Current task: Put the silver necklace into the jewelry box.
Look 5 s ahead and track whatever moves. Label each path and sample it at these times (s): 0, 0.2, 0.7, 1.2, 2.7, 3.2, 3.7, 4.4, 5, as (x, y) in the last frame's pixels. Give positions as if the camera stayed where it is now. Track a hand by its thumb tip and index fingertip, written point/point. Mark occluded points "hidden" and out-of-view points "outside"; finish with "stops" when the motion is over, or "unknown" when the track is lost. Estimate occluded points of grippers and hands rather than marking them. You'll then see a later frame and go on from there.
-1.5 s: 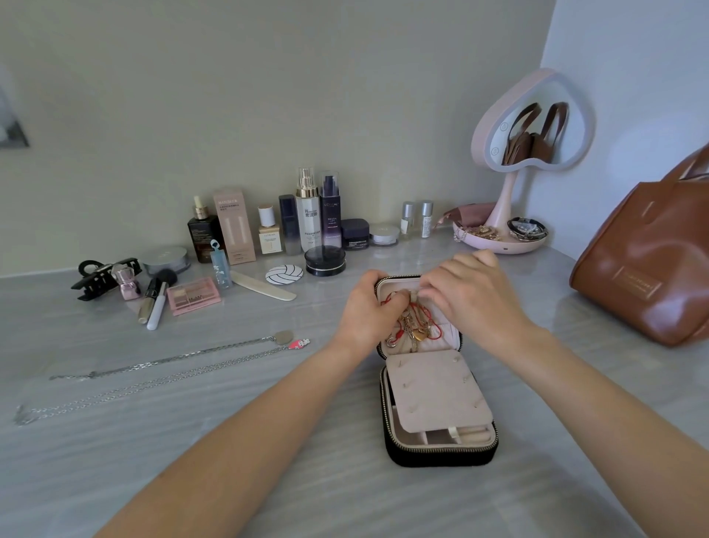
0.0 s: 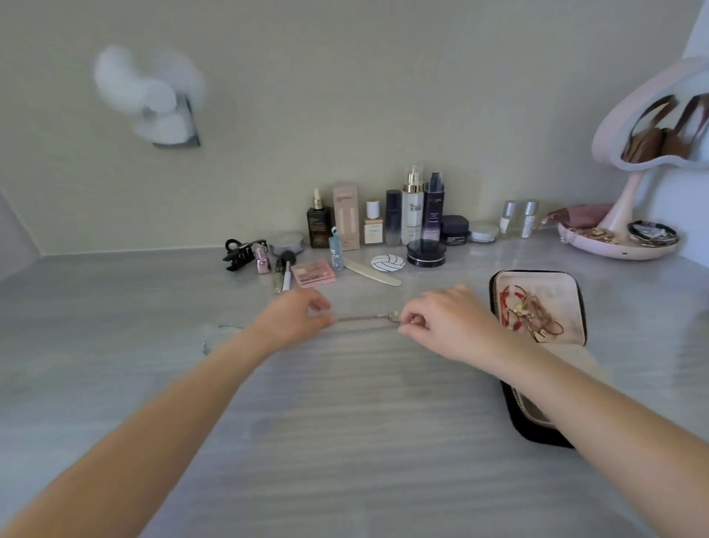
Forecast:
silver chain necklaces with pendants: (360, 323) (360, 323) (306, 333) (326, 314) (587, 302) (574, 309) (556, 315) (553, 311) (555, 307)
left hand: (336, 318)/(329, 306) (324, 336)/(313, 313) (314, 317)/(308, 319) (330, 295)/(328, 307) (574, 279)/(576, 300) (572, 296)/(523, 248) (550, 297)/(517, 284) (557, 289)/(524, 278) (559, 278)/(529, 274)
right hand: (395, 321)/(397, 316) (338, 336)/(345, 308) (320, 340)/(321, 326) (329, 300)/(327, 305) (585, 296)/(582, 307) (570, 288)/(568, 298) (556, 282)/(554, 274) (560, 282)/(556, 275) (569, 277)/(577, 282)

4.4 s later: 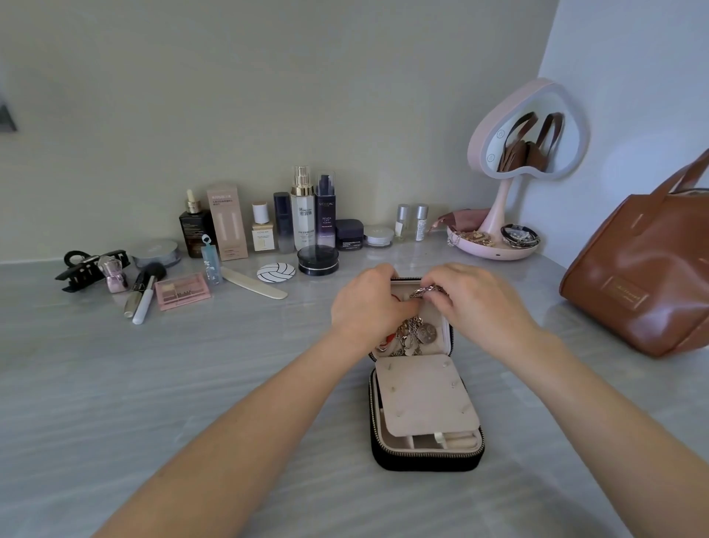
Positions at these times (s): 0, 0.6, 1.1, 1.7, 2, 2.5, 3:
left hand: (423, 298)/(396, 288) (423, 288)/(398, 284) (424, 288)/(398, 288) (426, 283)/(399, 286) (425, 283)/(400, 291) (430, 283)/(400, 294) (428, 298)/(389, 268)
right hand: (425, 291)/(422, 284) (432, 286)/(439, 291) (425, 306)/(433, 315) (431, 291)/(441, 284) (430, 290)/(430, 284) (429, 288)/(431, 286) (432, 302)/(434, 285)

